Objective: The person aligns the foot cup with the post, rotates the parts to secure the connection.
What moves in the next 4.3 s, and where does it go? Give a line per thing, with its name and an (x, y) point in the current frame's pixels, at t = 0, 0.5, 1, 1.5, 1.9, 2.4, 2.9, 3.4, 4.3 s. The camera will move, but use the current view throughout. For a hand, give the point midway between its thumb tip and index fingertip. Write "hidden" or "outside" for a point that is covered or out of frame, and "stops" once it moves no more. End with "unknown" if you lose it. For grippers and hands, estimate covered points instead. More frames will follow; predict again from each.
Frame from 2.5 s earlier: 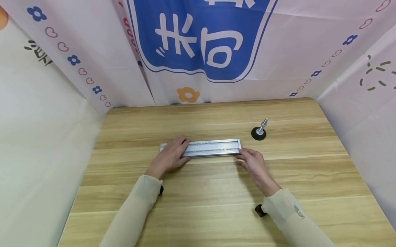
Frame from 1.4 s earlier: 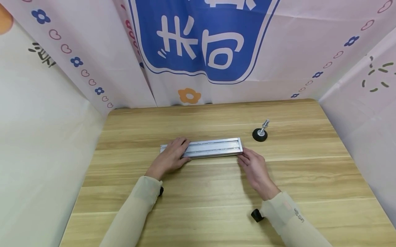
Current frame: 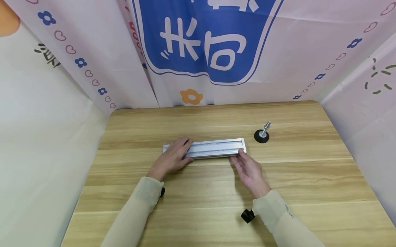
silver aluminum profile post: (204, 149) (204, 149) (204, 149) (206, 145) (207, 144) (207, 141) (207, 139) (208, 135) (210, 132)
right hand: (233, 150) (233, 150) (233, 148) (235, 141) (236, 138) (237, 134) (236, 129) (237, 124) (236, 116)

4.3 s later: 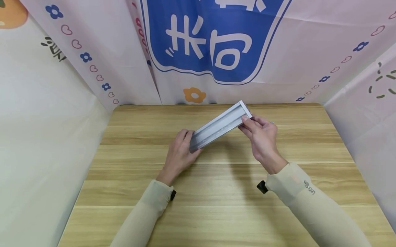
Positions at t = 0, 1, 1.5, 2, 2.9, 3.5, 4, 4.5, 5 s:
left hand: (193, 141) (195, 141) (197, 142) (199, 142) (202, 143) (205, 141) (207, 142) stops
right hand: (239, 116) (235, 108) (233, 106) (229, 105) (221, 104) (217, 106) (214, 108) stops

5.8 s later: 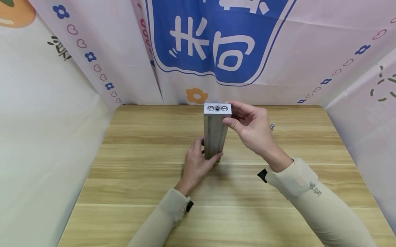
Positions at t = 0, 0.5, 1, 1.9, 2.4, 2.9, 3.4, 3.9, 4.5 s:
left hand: (210, 146) (208, 145) (206, 143) (203, 133) (202, 125) (203, 119) (204, 113) stops

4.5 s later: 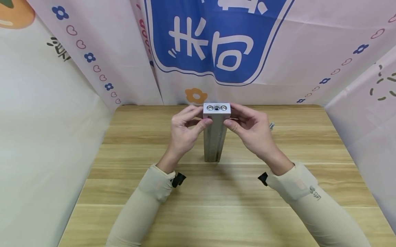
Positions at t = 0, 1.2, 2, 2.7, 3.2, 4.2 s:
right hand: (220, 114) (241, 117) (255, 125) (263, 131) (270, 137) (273, 138)

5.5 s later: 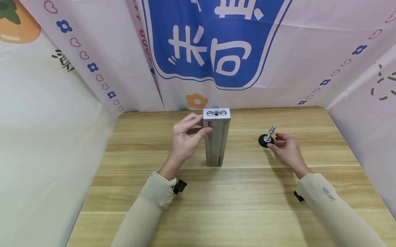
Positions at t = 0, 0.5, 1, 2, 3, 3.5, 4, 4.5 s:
right hand: (267, 139) (263, 138) (261, 139) (259, 140) (260, 138) stops

